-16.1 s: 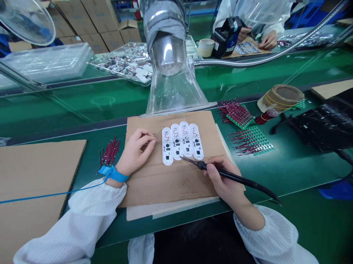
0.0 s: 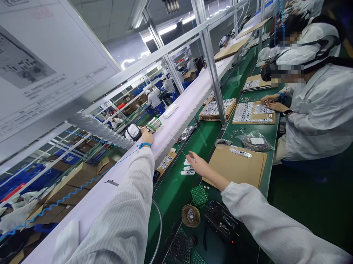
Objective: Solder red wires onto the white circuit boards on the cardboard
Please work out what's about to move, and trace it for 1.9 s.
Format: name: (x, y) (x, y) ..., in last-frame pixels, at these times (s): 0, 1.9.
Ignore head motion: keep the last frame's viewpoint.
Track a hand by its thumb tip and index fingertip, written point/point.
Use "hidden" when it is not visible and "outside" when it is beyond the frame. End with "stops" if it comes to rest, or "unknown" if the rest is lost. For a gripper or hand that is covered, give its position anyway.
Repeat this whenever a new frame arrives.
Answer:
thin silver solder wire: (182, 150) (271, 251)
left hand: (154, 130)/(150, 128) (138, 136)/(140, 134)
right hand: (184, 155)/(184, 154) (269, 256)/outside

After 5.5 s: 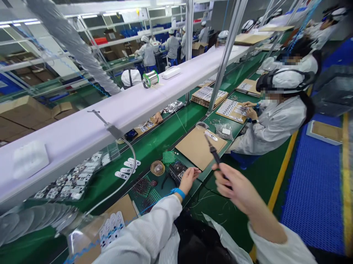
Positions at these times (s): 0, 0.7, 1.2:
black soldering iron: (215, 155) (189, 178) (177, 175)
thin silver solder wire: (199, 178) (186, 200) (186, 198)
left hand: (194, 167)/(196, 166) (181, 192)/(184, 194) (185, 185)/(187, 186)
right hand: (219, 166)/(215, 171) (188, 182)/(190, 186) (175, 172)/(175, 171)

